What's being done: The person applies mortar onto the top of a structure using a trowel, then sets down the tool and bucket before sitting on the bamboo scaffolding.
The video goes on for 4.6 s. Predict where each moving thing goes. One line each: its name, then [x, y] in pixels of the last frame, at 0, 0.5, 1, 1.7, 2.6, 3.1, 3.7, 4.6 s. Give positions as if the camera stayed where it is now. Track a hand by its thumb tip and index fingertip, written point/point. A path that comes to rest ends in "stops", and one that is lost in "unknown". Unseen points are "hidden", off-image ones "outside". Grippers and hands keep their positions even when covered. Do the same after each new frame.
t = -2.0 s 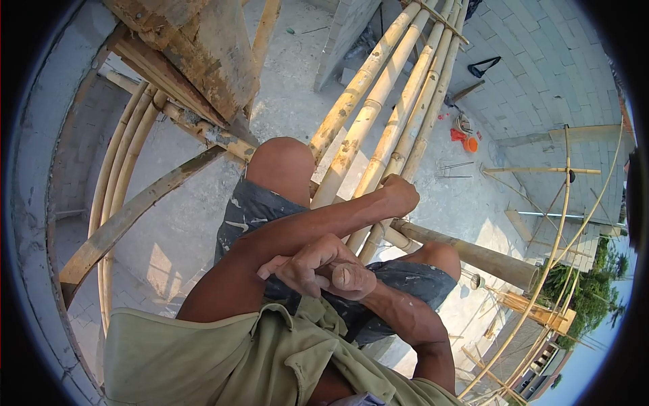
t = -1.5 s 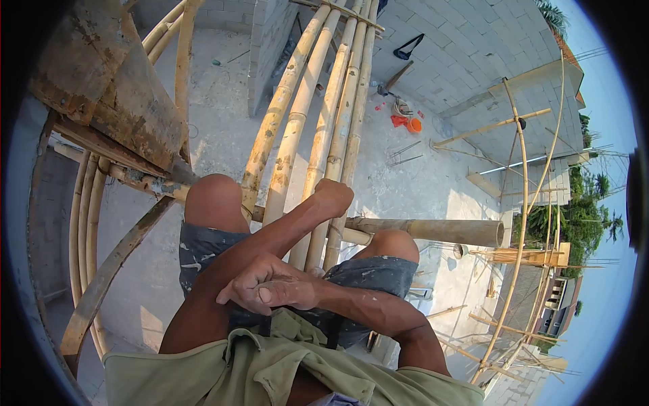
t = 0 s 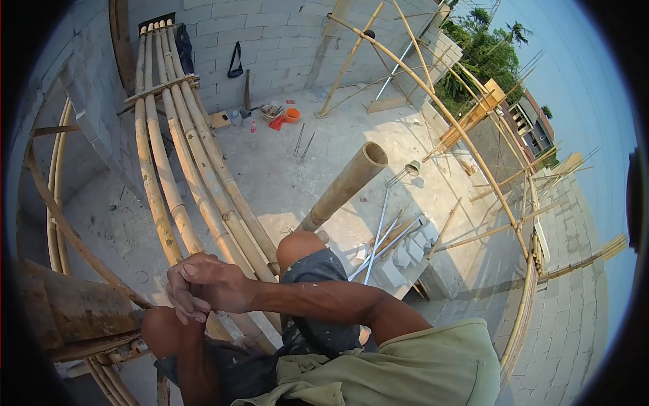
left hand: [227, 270]/[216, 255] [236, 271]/[223, 262] [241, 266]/[229, 257] [245, 280]/[233, 266] [244, 283]/[232, 266] stops
right hand: [192, 254]/[194, 298] [276, 147]/[296, 141] [297, 110]/[309, 114] [307, 131]/[315, 133] [314, 132]/[320, 133] stops

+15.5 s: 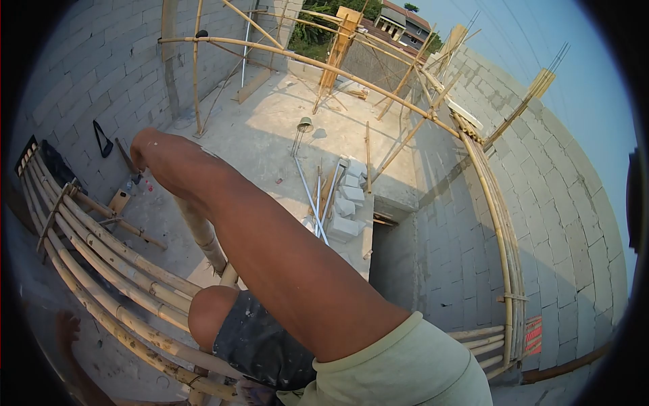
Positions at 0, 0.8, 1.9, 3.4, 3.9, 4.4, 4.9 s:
left hand: [74, 319]/[70, 312] [109, 362]/[110, 363] [106, 380]/[113, 382] stops

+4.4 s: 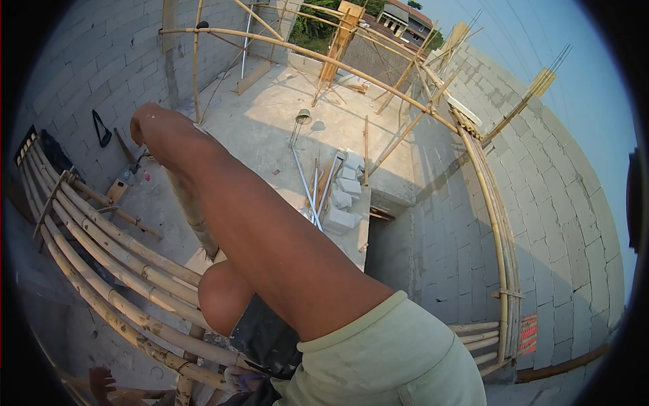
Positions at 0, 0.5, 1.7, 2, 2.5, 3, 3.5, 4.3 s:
left hand: [93, 361]/[105, 367] [93, 361]/[105, 368] [93, 364]/[105, 368] [97, 364]/[106, 371] [99, 365]/[108, 371] [99, 365]/[102, 366] [104, 369]/[104, 368] [99, 363]/[105, 368]

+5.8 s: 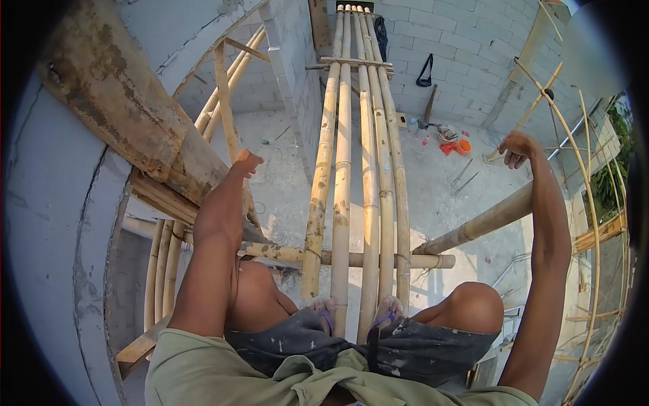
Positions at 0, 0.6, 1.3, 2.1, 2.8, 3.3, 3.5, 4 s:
left hand: [263, 163]/[255, 162] [262, 167]/[260, 176] [275, 183]/[278, 188] [274, 179]/[278, 184] [289, 177]/[288, 180] [291, 177]/[290, 182] [287, 176]/[286, 181] [282, 176]/[283, 182]
right hand: [501, 146]/[503, 151] [502, 149]/[502, 150] [507, 155]/[501, 148] stops

